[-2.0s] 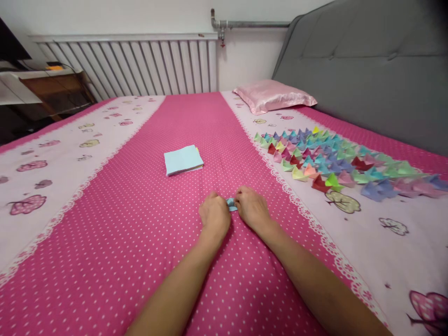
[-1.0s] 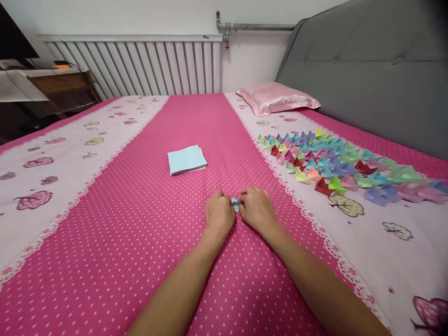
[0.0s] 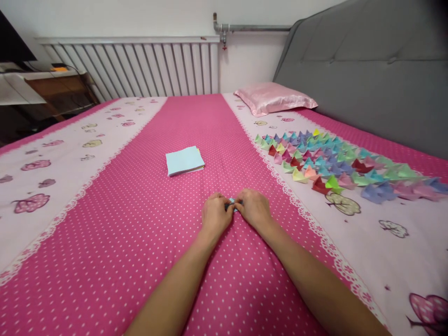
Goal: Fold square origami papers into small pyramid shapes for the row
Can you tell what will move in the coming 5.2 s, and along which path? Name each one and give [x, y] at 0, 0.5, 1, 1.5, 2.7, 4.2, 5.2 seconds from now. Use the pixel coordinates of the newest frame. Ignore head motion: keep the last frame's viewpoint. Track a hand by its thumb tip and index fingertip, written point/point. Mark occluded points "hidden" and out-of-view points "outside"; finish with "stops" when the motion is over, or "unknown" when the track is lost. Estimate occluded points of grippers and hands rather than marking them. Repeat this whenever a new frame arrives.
small folded light blue origami pyramid: [233, 203] [234, 206] [234, 203] [233, 201] [354, 190] [355, 201] [355, 201]
left hand: [232, 204]/[232, 206] [231, 203]/[234, 206] [222, 188]/[225, 189] [215, 185]/[220, 189] [218, 183]/[219, 186] [188, 181]/[192, 178] [190, 182]/[195, 182]
right hand: [235, 204]/[237, 205] [240, 202]/[239, 205] [238, 207]/[234, 194] [243, 202]/[238, 200] [372, 200]/[360, 196] [187, 174]/[186, 163] [183, 172]/[183, 167]

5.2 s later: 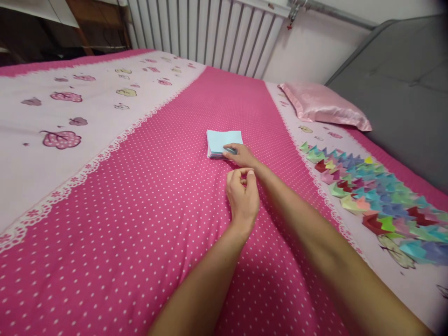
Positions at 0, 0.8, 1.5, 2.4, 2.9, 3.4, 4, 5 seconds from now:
light blue square paper sheet: [223, 141] [223, 141] [225, 143] [226, 140] [271, 192] [256, 243] [254, 246] [239, 230]
left hand: [250, 171]/[255, 172] [250, 172]/[255, 174] [252, 173]/[257, 174] [251, 172]/[256, 172] [240, 163]/[245, 155] [220, 277]/[219, 253] [240, 268]/[239, 246] [247, 258]/[238, 221]
right hand: [224, 153]/[223, 148] [216, 155]/[223, 145] [238, 140]/[234, 140] [221, 148]/[218, 149] [274, 218]/[265, 212] [252, 296]/[237, 292] [237, 305]/[231, 288] [249, 238]/[254, 211]

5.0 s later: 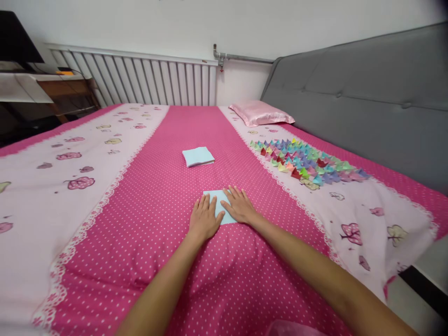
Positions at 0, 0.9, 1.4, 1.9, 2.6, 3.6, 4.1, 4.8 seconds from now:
left hand: [223, 212]/[215, 197] [196, 194]/[191, 188] [209, 198]/[202, 188] [225, 200]/[217, 187] [229, 211]/[221, 196] [227, 215]/[216, 198] [213, 210]/[201, 197] [193, 198]/[193, 201]
right hand: [221, 202]/[224, 190] [227, 190]/[228, 191] [231, 199]/[231, 197] [233, 200]/[232, 193] [239, 202]/[243, 190] [222, 207]/[223, 194] [224, 207]/[227, 193] [217, 198]/[216, 190]

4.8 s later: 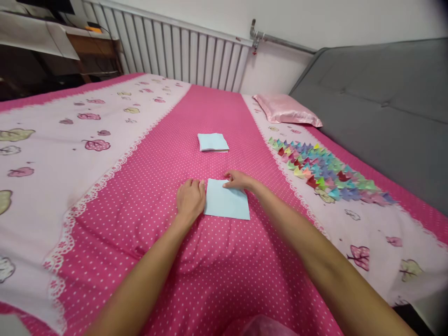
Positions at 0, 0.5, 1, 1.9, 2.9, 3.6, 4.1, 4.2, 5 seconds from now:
light blue square paper sheet: [227, 200] [228, 199] [232, 200] [224, 200] [254, 162] [249, 165] stops
left hand: [202, 182]/[201, 185] [203, 178]/[201, 172] [232, 205]/[226, 189] [225, 201]/[214, 185] [224, 148]/[229, 157] [244, 159]/[245, 161] stops
right hand: [224, 186]/[225, 179] [238, 192]/[236, 194] [240, 189]/[245, 179] [229, 199]/[231, 186] [269, 158]/[274, 145] [263, 160]/[260, 153] [263, 166]/[259, 162] [263, 167]/[259, 163] [261, 167]/[257, 166]

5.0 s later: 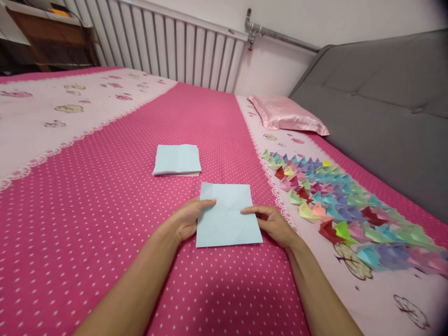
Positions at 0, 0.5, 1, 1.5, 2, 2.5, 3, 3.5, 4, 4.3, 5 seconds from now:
light blue square paper sheet: [227, 215] [227, 214] [230, 215] [231, 216] [230, 216] [230, 216] [222, 212] [214, 207] [220, 210] stops
left hand: [220, 203]/[224, 201] [219, 196]/[220, 194] [229, 214]/[229, 195] [234, 226]/[230, 201] stops
right hand: [249, 217]/[242, 212] [248, 216]/[242, 211] [247, 217]/[240, 211] [246, 210]/[243, 190] [235, 225]/[231, 202] unknown

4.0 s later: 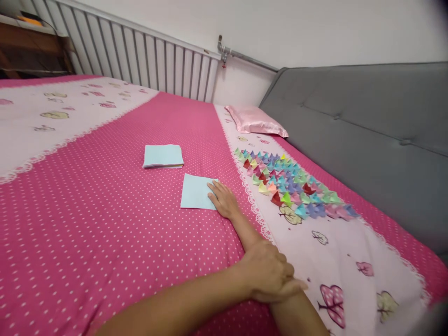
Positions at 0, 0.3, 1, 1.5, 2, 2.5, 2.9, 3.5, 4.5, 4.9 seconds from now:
light blue square paper sheet: [199, 192] [199, 192] [198, 193] [201, 192] [204, 192] [203, 191] [205, 187] [210, 191] [211, 183] [210, 181]
left hand: [309, 293]/[289, 277] [328, 294]/[292, 281] [316, 282]/[291, 278] [247, 206]/[247, 204] [192, 183]/[187, 191] [195, 191]/[195, 188] [195, 194]/[199, 187] [199, 185]/[203, 185] [205, 186]/[205, 185] [200, 183]/[203, 184]

